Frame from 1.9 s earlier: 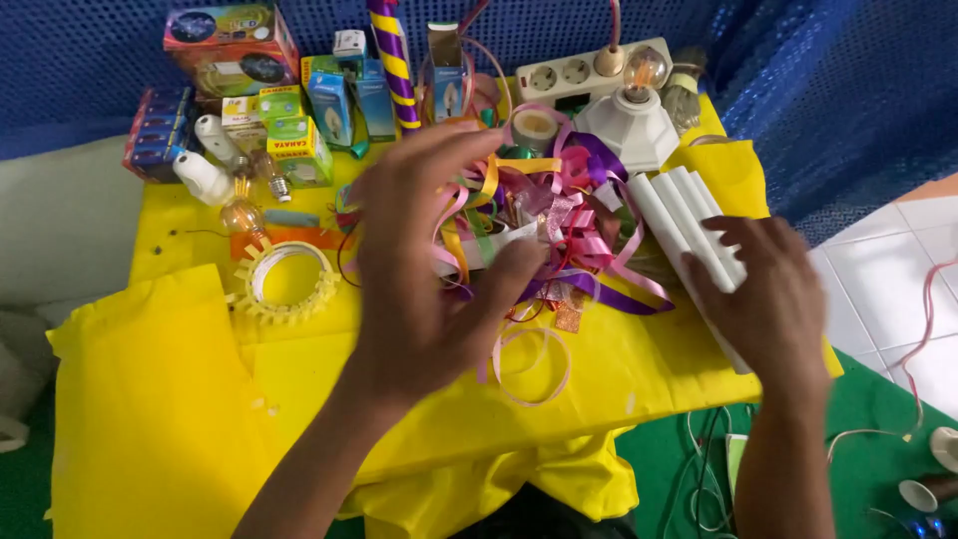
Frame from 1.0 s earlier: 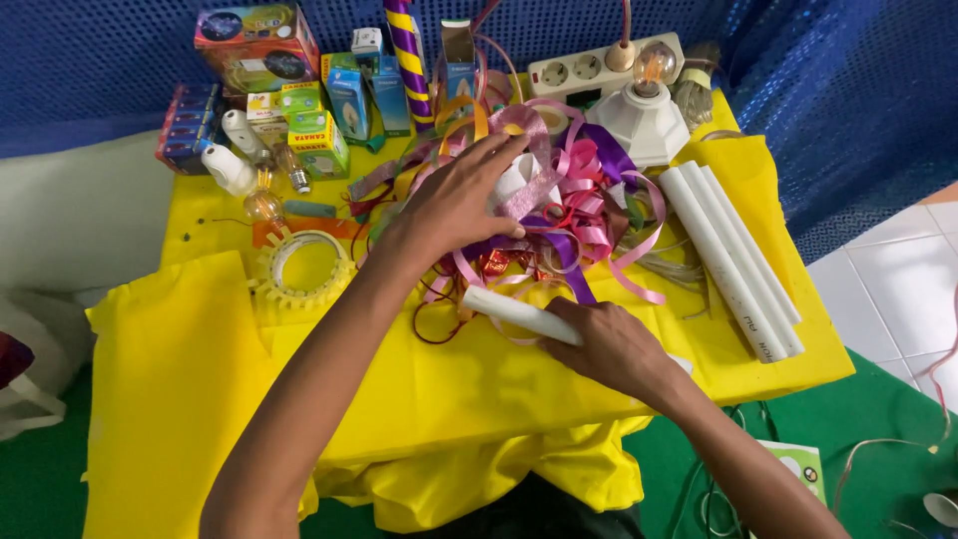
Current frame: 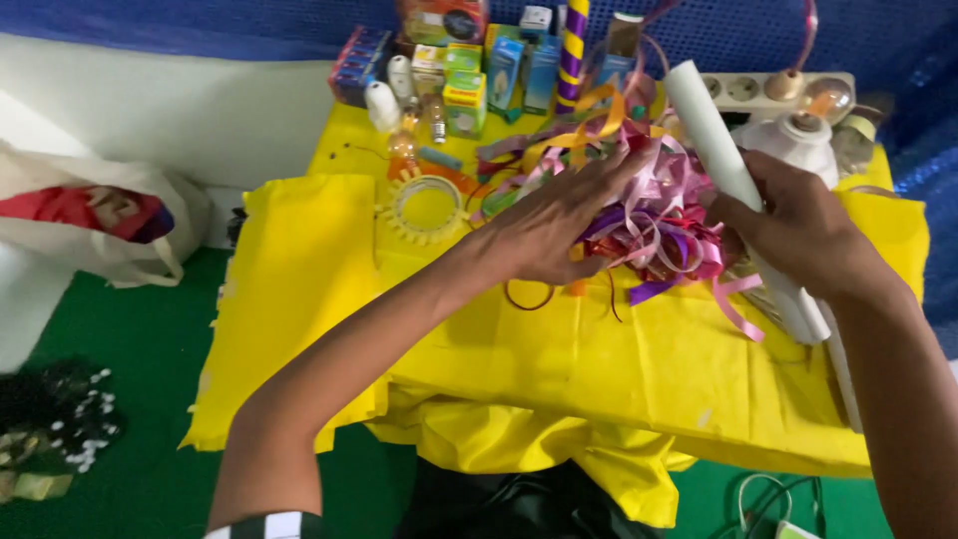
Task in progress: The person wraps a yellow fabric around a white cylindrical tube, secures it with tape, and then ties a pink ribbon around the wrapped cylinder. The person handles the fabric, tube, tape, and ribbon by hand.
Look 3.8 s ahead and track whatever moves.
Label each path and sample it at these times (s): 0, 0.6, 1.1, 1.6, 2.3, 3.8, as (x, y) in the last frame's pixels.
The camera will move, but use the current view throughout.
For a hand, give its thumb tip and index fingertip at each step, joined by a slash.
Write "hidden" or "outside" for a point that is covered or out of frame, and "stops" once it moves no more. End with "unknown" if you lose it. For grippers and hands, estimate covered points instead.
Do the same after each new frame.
white plastic tube: (744, 202) (646, 250) (662, 258) (671, 283) (694, 372) (637, 392)
yellow fabric sheet: (292, 299) (330, 297) (312, 264) (250, 317) (628, 435) (617, 347)
pile of colorful ribbons: (629, 202) (679, 195) stops
left hand: (624, 260)/(646, 153) (292, 239)/(288, 244) (270, 212)/(258, 218) (312, 186)/(286, 178) (598, 191)/(627, 33) (606, 423)/(613, 430)
right hand: (713, 205)/(712, 194) (616, 259)/(616, 245) (633, 267)/(632, 249) (611, 281)/(615, 269) (699, 322)/(699, 340) (617, 400)/(610, 369)

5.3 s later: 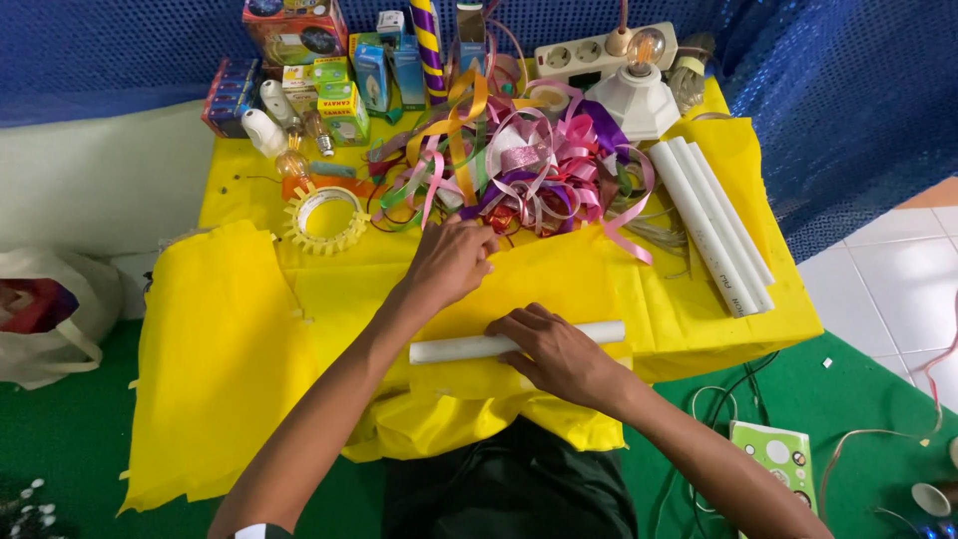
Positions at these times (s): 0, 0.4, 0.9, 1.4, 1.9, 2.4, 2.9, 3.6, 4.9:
white plastic tube: (515, 343) (502, 325) (491, 324) (496, 333) (491, 330) (490, 334) (492, 336) (497, 335) (495, 327)
yellow fabric sheet: (516, 307) (510, 285) (490, 271) (490, 277) stops
left hand: (487, 265)/(488, 257) (474, 225)/(473, 224) (465, 217)/(465, 185) (487, 278)/(494, 262) (489, 277)/(493, 260) (490, 278)/(494, 258) (490, 280)/(489, 261) (481, 358)/(483, 330) (478, 335)/(478, 315)
right hand: (501, 355)/(490, 336) (487, 336)/(477, 314) (490, 331)/(477, 313) (487, 340)/(469, 322) (489, 335)/(462, 317) (485, 344)/(466, 323) (486, 346)/(470, 324) (490, 344)/(493, 330) (518, 346)/(522, 314)

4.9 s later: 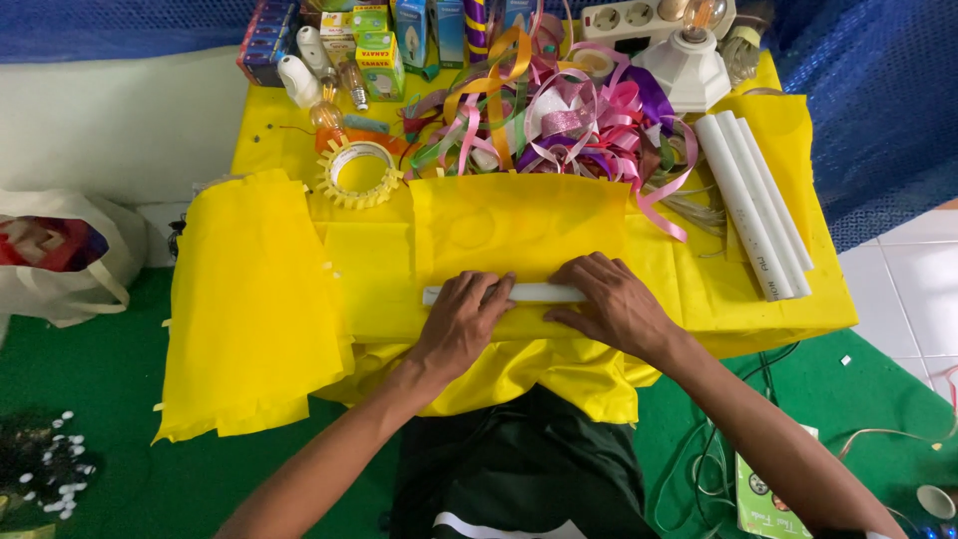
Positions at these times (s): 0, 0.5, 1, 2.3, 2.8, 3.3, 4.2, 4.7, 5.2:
left hand: (509, 300)/(511, 280) (496, 299)/(506, 286) (532, 303)/(489, 293) (546, 267)/(561, 259) (542, 271)/(566, 256) (474, 341)/(465, 308) (455, 302)/(451, 309) (454, 296)/(449, 307) (449, 294)/(447, 301)
right hand: (548, 314)/(555, 282) (551, 301)/(554, 286) (556, 295)/(548, 284) (591, 311)/(586, 288) (590, 310)/(584, 289) (588, 304)/(583, 290) (589, 295)/(585, 282) (583, 289)/(581, 277) (589, 286)/(587, 281)

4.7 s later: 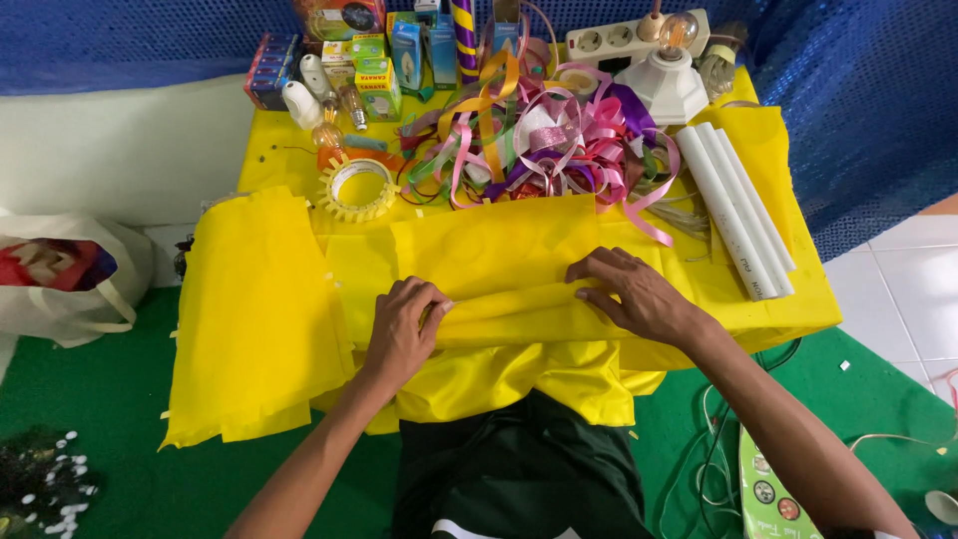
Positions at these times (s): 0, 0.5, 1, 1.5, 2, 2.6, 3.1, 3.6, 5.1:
left hand: (447, 301)/(443, 312) (442, 299)/(442, 306) (489, 316)/(506, 307) (500, 304)/(511, 282) (501, 300)/(501, 289) (475, 324)/(470, 316) (470, 321)/(449, 312) (466, 316)/(444, 315) (454, 293)/(432, 302)
right hand: (569, 290)/(567, 279) (575, 288)/(574, 283) (573, 290)/(573, 283) (541, 303)/(537, 282) (510, 300)/(518, 280) (513, 319)/(519, 303) (516, 316)/(537, 303) (519, 303)/(553, 296) (486, 323)/(483, 286)

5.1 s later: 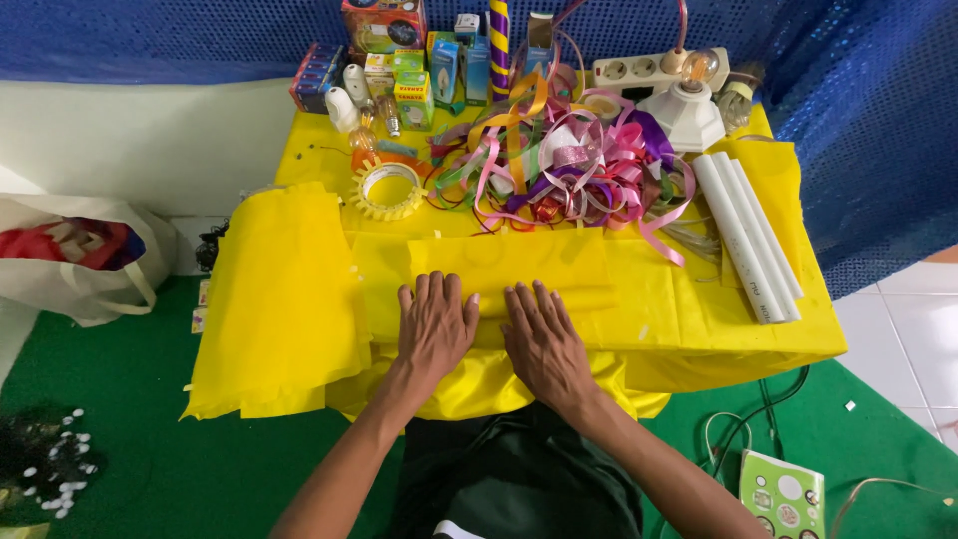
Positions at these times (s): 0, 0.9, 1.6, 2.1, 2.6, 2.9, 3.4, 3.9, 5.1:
yellow fabric sheet: (509, 277) (506, 269) (519, 302) (519, 299) (519, 289) (519, 284) (516, 269) (512, 260) (524, 250)
left hand: (477, 295)/(454, 302) (501, 319)/(495, 266) (513, 342)/(507, 294) (516, 311)/(505, 263) (517, 324)/(515, 284) (521, 312)/(514, 270) (509, 275)/(509, 236) (512, 255)/(508, 222) (526, 248)/(509, 238)
right hand: (505, 326)/(505, 289) (521, 306)/(513, 271) (535, 334)/(525, 313) (524, 319)/(522, 280) (522, 284)/(526, 241) (520, 302)/(529, 254) (512, 263)/(529, 221) (510, 245)/(520, 209) (606, 270)/(598, 244)

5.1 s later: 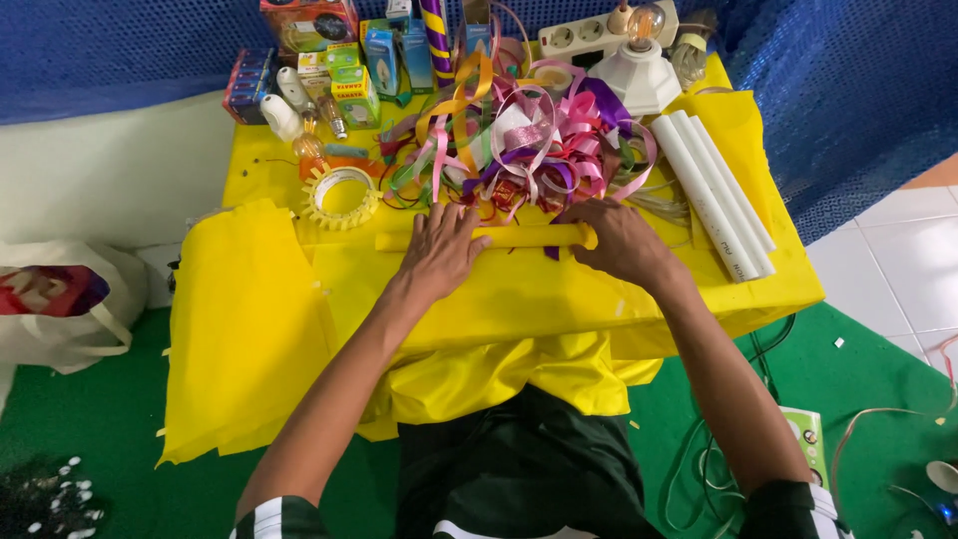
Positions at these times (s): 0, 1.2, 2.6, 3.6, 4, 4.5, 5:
yellow fabric sheet: (488, 238) (509, 259) (458, 244) (447, 247) (432, 246) (415, 236) (401, 236)
left hand: (489, 235)/(472, 227) (472, 297)/(469, 295) (461, 274)/(482, 252) (473, 282)/(475, 263) (461, 266)/(463, 256) (448, 249)/(441, 246) (443, 248)/(436, 246)
right hand: (573, 248)/(562, 221) (564, 243)/(564, 214) (483, 296)/(485, 276) (478, 282)/(478, 282) (510, 299)/(503, 294) (503, 340)/(503, 326) (491, 335)/(499, 332)

